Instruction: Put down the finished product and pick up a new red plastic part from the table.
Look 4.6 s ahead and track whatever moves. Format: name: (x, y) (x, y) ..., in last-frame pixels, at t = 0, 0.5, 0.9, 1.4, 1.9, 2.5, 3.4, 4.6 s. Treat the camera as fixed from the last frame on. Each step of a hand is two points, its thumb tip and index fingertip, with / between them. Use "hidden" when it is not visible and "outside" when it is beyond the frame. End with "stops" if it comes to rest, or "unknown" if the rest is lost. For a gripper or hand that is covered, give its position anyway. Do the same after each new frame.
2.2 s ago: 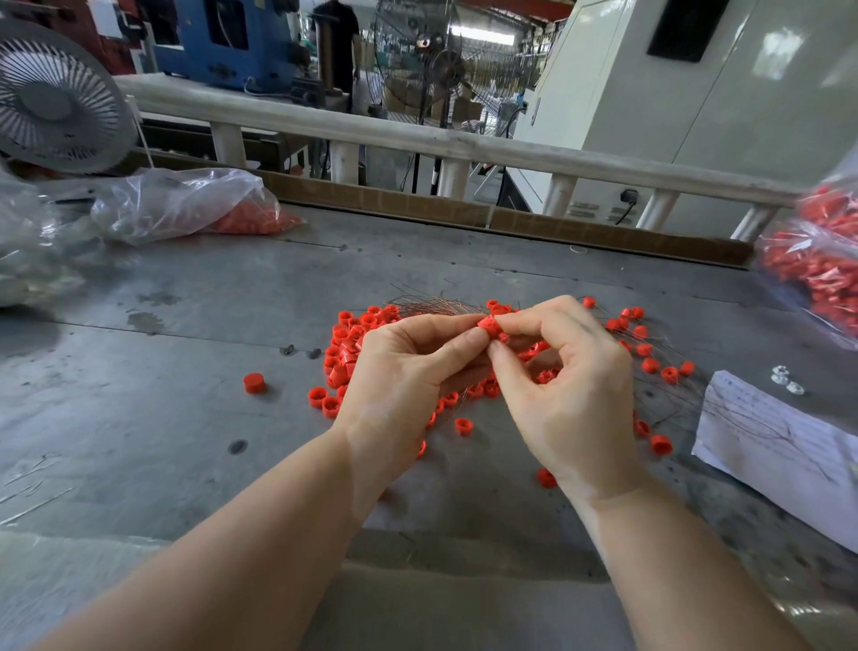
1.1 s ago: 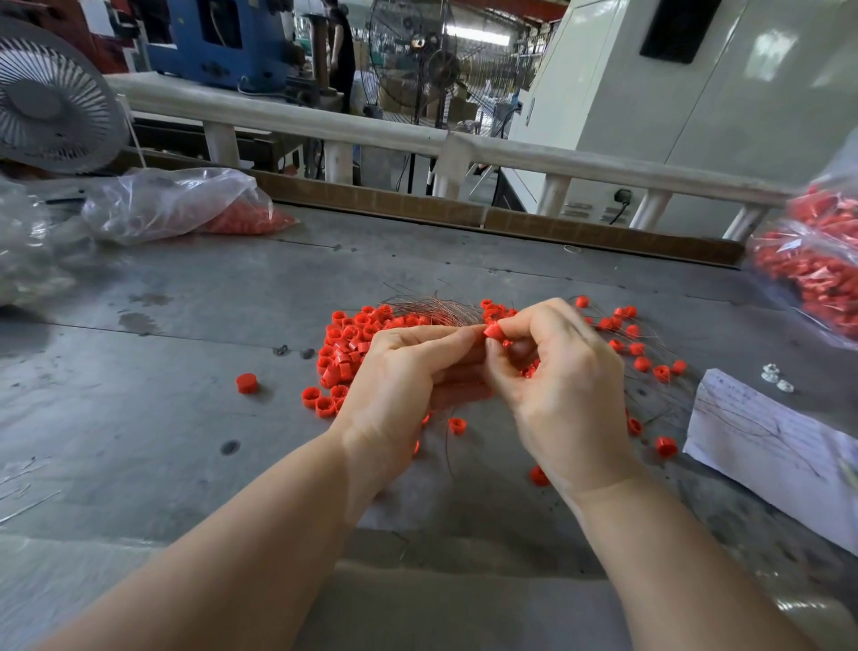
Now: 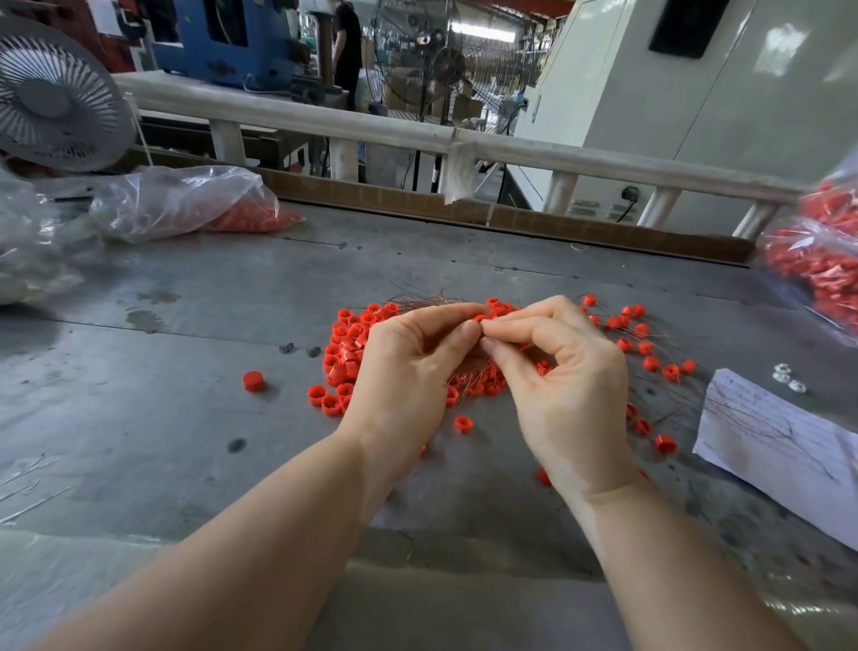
red plastic cap with threaded wire: (481, 321) (485, 320) (482, 320) (473, 323) (485, 324) (488, 320) (498, 317) (506, 316)
left hand: (476, 326)/(501, 309) (487, 322)/(508, 309) (476, 323)/(489, 312) (461, 307)/(485, 319) (484, 319)/(501, 325) (490, 329)/(505, 308) (502, 339)/(500, 311) (513, 330)/(517, 312)
right hand: (485, 332)/(481, 325) (486, 330)/(487, 324) (480, 326)/(497, 318) (483, 327)/(492, 328) (488, 334)/(490, 326) (499, 318)/(496, 319) (504, 323)/(497, 315) (515, 303)/(494, 328)

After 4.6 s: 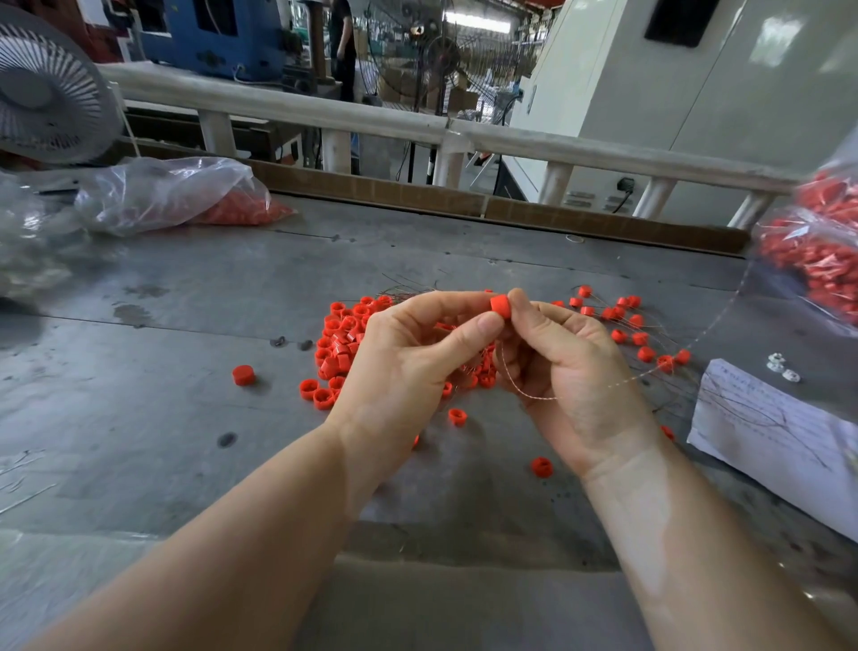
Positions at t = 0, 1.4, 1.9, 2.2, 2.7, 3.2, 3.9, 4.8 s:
red plastic cap with threaded wire: (499, 306) (481, 309) (468, 300) (478, 306) (488, 312) (478, 315) (416, 297) hidden
left hand: (506, 320)/(510, 302) (481, 320)/(508, 314) (468, 299)/(499, 306) (477, 312)/(501, 317) (488, 324)/(509, 320) (469, 315)/(495, 311) (407, 292)/(426, 295) (452, 323)/(466, 329)
right hand: (507, 292)/(486, 318) (514, 290)/(481, 320) (472, 325)/(483, 321) (487, 311)/(481, 320) (482, 309)/(490, 330) (471, 322)/(469, 321) (539, 317)/(533, 322) (687, 359)/(683, 321)

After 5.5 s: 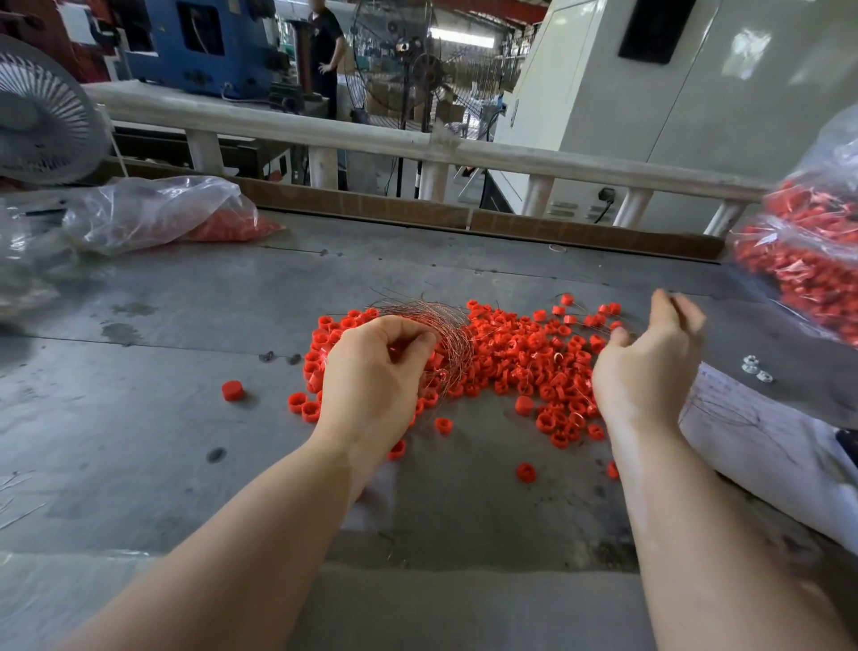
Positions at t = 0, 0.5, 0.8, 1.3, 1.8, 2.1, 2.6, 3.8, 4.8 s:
red plastic cap: hidden hidden hidden hidden hidden hidden (413, 364) (436, 346) (439, 349)
left hand: (429, 329)/(439, 332) (425, 359)/(428, 337) (423, 366)/(428, 345) (433, 380)/(433, 372) (443, 391)/(434, 382) (408, 354)/(411, 340) (414, 356)/(418, 323) (428, 337)/(444, 330) (440, 354)/(451, 338)
right hand: (630, 328)/(663, 289) (479, 373)/(445, 358) (464, 383)/(440, 371) (469, 377)/(447, 372) (482, 364)/(462, 361) (490, 361)/(468, 358) (508, 353)/(486, 351) (505, 369)/(496, 354) (515, 368)/(459, 336)

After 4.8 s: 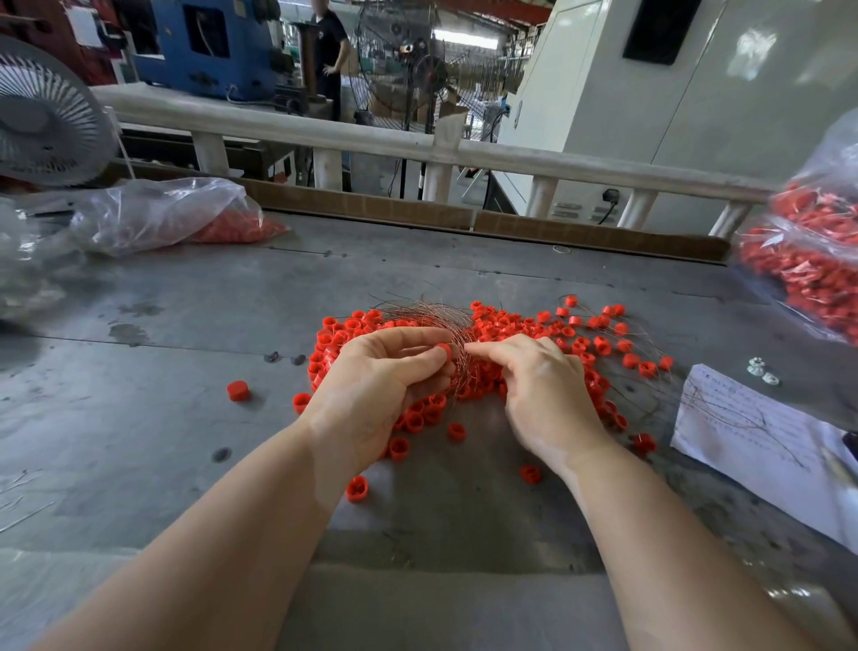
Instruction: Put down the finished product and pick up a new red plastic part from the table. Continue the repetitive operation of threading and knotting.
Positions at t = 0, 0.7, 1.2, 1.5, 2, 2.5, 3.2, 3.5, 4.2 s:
red plastic cap: (442, 350) (445, 352) (447, 325) (452, 318) (453, 316) (451, 312) (453, 313) (455, 317) (453, 324)
thin twisted wire strand: hidden (485, 347) (508, 301) (495, 303) (513, 288) (503, 298) (500, 299) (499, 302) (493, 308)
left hand: (443, 355)/(455, 340) (447, 357)/(457, 339) (450, 339)/(462, 317) (448, 328)/(467, 298) (446, 324)/(469, 296) (440, 311)/(469, 296) (443, 319)/(467, 295) (452, 335)/(466, 290) (460, 350)/(465, 301)
right hand: (519, 369)/(463, 337) (492, 349)/(484, 346) (523, 298)/(509, 294) (513, 303)/(501, 295) (536, 294)/(517, 284) (521, 300)/(508, 296) (520, 302)/(505, 297) (521, 301)/(505, 299) (511, 308)/(496, 305)

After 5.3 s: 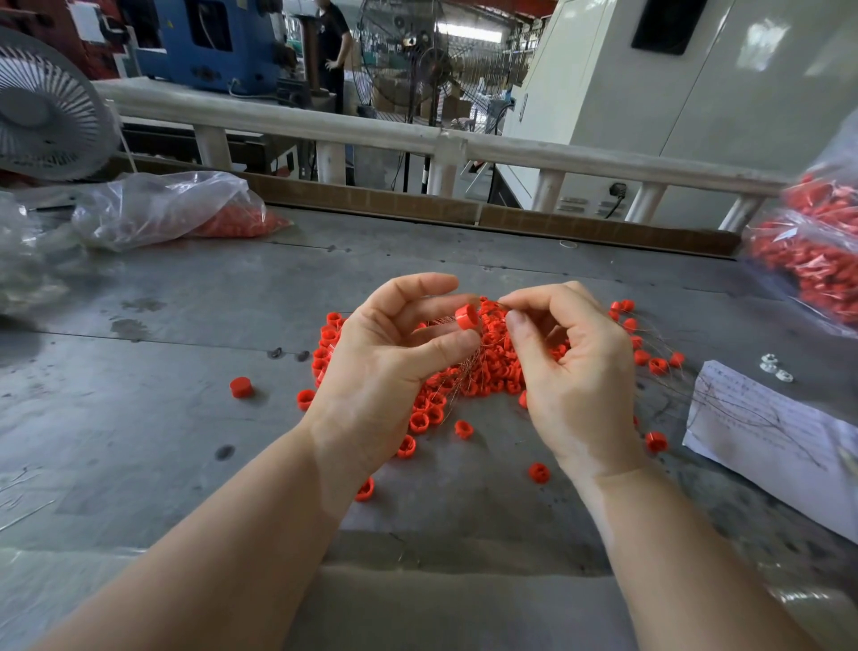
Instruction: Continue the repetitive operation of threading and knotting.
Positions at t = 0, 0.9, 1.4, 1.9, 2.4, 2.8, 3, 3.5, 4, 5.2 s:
thin twisted wire strand: (500, 305) (501, 303) (501, 304) (493, 311) (488, 315) (486, 319) stops
left hand: (476, 347)/(461, 287) (465, 327)/(472, 294) (460, 324)/(467, 287) (453, 321)/(472, 288) (456, 320)/(471, 296) (445, 308)/(472, 293) (444, 306)/(470, 292) (454, 326)/(468, 299) (454, 325)/(469, 302) (447, 310)/(467, 294)
right hand: (516, 308)/(502, 303) (515, 306)/(500, 300) (515, 307)/(499, 302) (505, 310)/(492, 307) (498, 316)/(488, 312) (495, 320)/(485, 318) (494, 318)/(484, 318) stops

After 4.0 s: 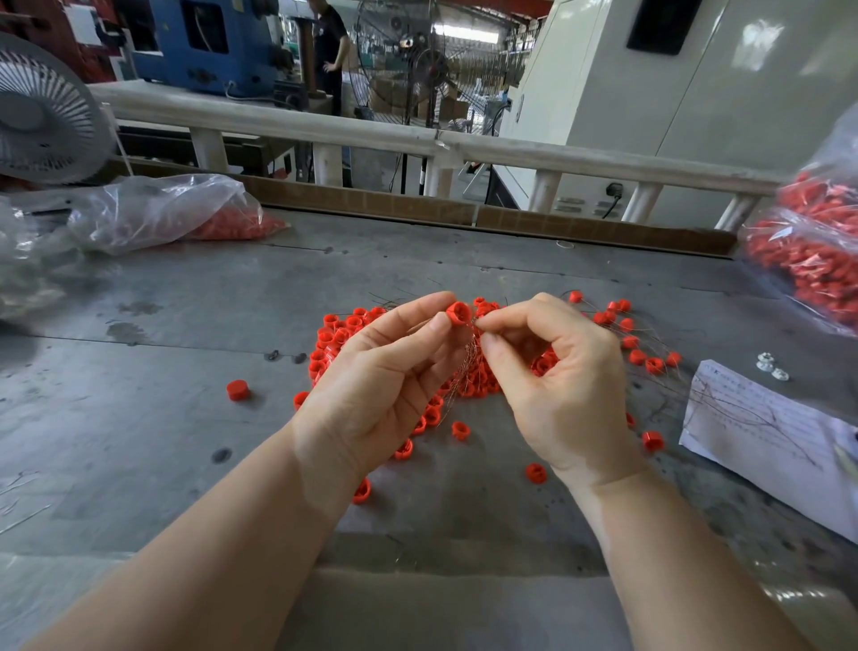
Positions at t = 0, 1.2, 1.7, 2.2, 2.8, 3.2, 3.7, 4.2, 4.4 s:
right hand: (487, 327)/(475, 327) (489, 324)/(480, 326) (494, 323)/(483, 324) (494, 323)/(484, 322) (494, 324)/(484, 320) (488, 324)/(478, 322) (470, 327)/(471, 324) (465, 332)/(467, 329) (457, 337)/(456, 324)

